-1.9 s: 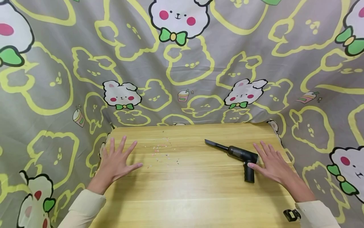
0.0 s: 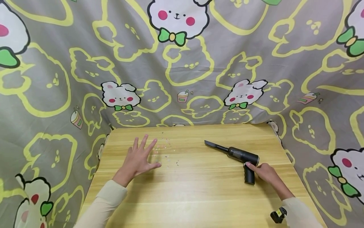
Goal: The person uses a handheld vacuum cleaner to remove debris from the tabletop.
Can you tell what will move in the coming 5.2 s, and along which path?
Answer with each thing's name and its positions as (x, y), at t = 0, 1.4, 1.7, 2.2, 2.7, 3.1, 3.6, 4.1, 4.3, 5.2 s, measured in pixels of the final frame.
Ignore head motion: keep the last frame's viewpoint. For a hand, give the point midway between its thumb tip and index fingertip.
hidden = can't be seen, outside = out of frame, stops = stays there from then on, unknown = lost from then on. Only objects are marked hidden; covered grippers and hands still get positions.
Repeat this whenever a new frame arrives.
black handheld vacuum cleaner: (243, 156) (243, 156) (245, 156) (247, 155) (246, 153) (246, 153) (240, 156) (236, 155) (235, 156) (234, 163)
left hand: (158, 153) (183, 155) (188, 157) (194, 158) (200, 157) (204, 156) (207, 155) (208, 155) (207, 155) (206, 158)
right hand: (255, 171) (252, 169) (252, 168) (255, 167) (252, 165) (251, 165) (245, 168) (242, 167) (241, 167) (237, 176)

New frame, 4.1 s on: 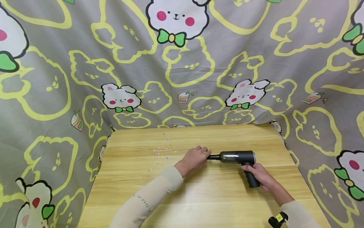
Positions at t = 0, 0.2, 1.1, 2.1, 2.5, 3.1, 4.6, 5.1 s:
black handheld vacuum cleaner: (238, 157) (237, 157) (236, 165) (234, 167) (232, 167) (227, 165) (218, 166) (218, 169)
left hand: (210, 156) (209, 156) (208, 160) (205, 164) (204, 164) (199, 164) (191, 167) (190, 171)
right hand: (244, 169) (243, 169) (239, 178) (238, 181) (236, 181) (230, 179) (223, 179) (223, 182)

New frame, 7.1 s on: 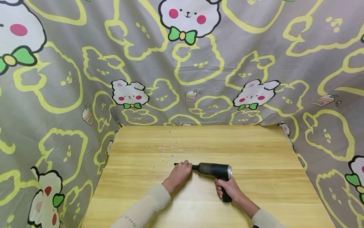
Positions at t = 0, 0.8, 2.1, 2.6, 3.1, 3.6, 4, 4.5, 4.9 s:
black handheld vacuum cleaner: (214, 170) (222, 169) (232, 168) (229, 164) (224, 162) (221, 160) (220, 159) (218, 157) (218, 156)
left hand: (188, 168) (197, 163) (208, 157) (205, 154) (201, 153) (199, 150) (198, 149) stops
right hand: (217, 185) (225, 184) (232, 181) (229, 177) (225, 174) (221, 172) (219, 171) (217, 169) (218, 168)

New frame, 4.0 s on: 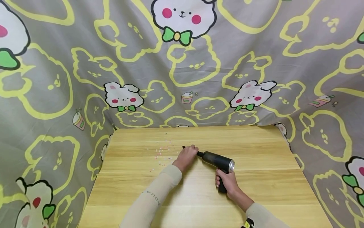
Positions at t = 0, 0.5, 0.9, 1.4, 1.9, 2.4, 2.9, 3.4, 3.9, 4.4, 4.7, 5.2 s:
black handheld vacuum cleaner: (217, 161) (215, 159) (215, 158) (215, 160) (215, 160) (214, 162) (212, 162) (210, 163) (209, 164) (210, 166) (210, 167) (210, 169)
left hand: (195, 151) (193, 150) (193, 151) (191, 153) (190, 155) (189, 156) (187, 158) (185, 160) (184, 161) (184, 163) (184, 164) (183, 166)
right hand: (217, 173) (215, 172) (215, 171) (215, 172) (216, 173) (215, 175) (213, 176) (211, 176) (210, 177) (211, 178) (212, 180) (212, 183)

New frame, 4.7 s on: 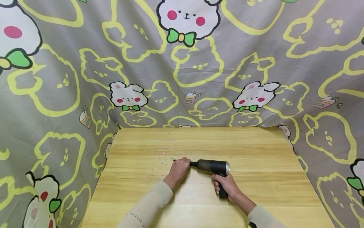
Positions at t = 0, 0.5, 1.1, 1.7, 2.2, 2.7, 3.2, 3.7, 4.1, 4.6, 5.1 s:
black handheld vacuum cleaner: (213, 167) (213, 169) (209, 170) (207, 167) (205, 166) (204, 166) (205, 168) (202, 169) (200, 168) (197, 169) (195, 172)
left hand: (186, 164) (186, 166) (184, 164) (182, 162) (179, 162) (179, 164) (179, 166) (178, 166) (175, 165) (172, 167) (170, 169)
right hand: (214, 180) (214, 183) (211, 183) (208, 180) (205, 179) (205, 180) (206, 182) (203, 183) (200, 182) (199, 183) (196, 186)

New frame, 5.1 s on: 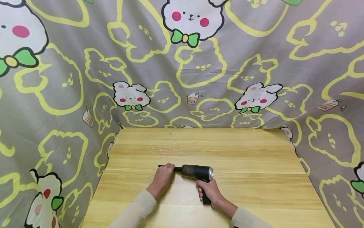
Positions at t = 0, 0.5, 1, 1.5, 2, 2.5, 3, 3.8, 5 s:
black handheld vacuum cleaner: (197, 172) (196, 173) (193, 175) (195, 177) (202, 176) (208, 172) (213, 169) (214, 165) (216, 162)
left hand: (171, 169) (169, 171) (167, 174) (169, 174) (176, 172) (184, 166) (189, 161) (192, 156) (195, 152)
right hand: (198, 186) (196, 188) (194, 190) (196, 191) (202, 191) (208, 186) (212, 181) (213, 177) (215, 174)

